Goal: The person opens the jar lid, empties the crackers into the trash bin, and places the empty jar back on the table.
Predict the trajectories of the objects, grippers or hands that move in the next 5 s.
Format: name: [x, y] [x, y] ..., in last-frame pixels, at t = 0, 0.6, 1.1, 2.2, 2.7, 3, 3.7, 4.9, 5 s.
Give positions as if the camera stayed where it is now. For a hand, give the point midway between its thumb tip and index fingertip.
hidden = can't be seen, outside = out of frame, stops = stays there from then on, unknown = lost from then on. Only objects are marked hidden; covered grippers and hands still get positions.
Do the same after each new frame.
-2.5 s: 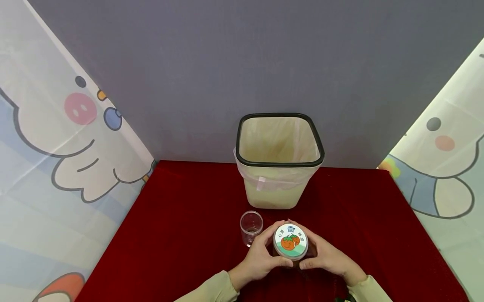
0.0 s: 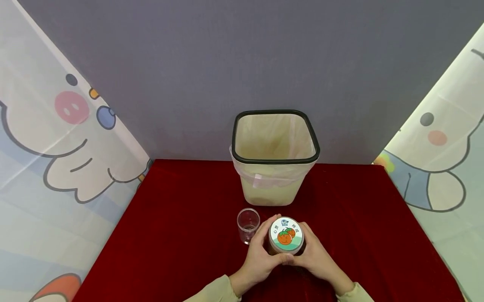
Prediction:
round lid with orange fruit label: [286, 234] [281, 230] [257, 222] [220, 216] [222, 216] [221, 219] stops
left hand: [287, 239] [280, 235] [255, 227] [217, 222] [219, 221] [217, 222] [216, 224] [218, 181] [219, 175]

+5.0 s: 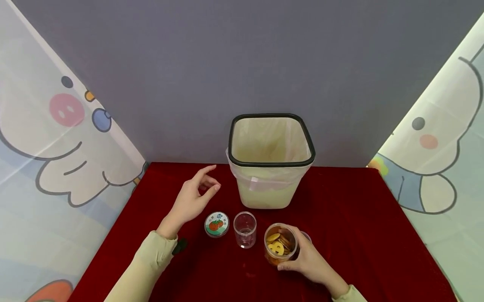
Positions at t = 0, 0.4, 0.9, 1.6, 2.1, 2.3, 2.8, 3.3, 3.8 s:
clear plastic cracker jar: [281, 244] [280, 245] [280, 244] [281, 243] [307, 227] [317, 217] [344, 184] [343, 144] [325, 129]
round golden crackers: [279, 246] [279, 246] [279, 246] [280, 243] [305, 228] [314, 220] [340, 187] [341, 150] [325, 135]
left hand: [216, 178] [228, 156] [235, 148] [233, 144] stops
right hand: [279, 250] [279, 250] [279, 250] [280, 246] [307, 227] [318, 217] [344, 183] [342, 148] [330, 133]

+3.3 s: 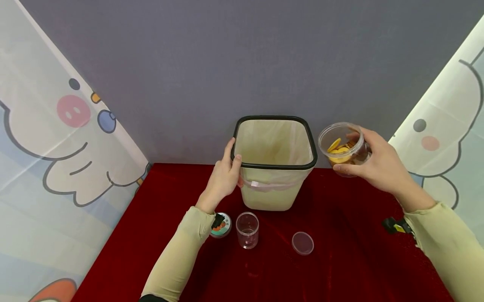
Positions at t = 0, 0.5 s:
clear plastic cracker jar: [344, 145] [327, 130]
round golden crackers: [342, 151] [327, 136]
right hand: [343, 148] [331, 134]

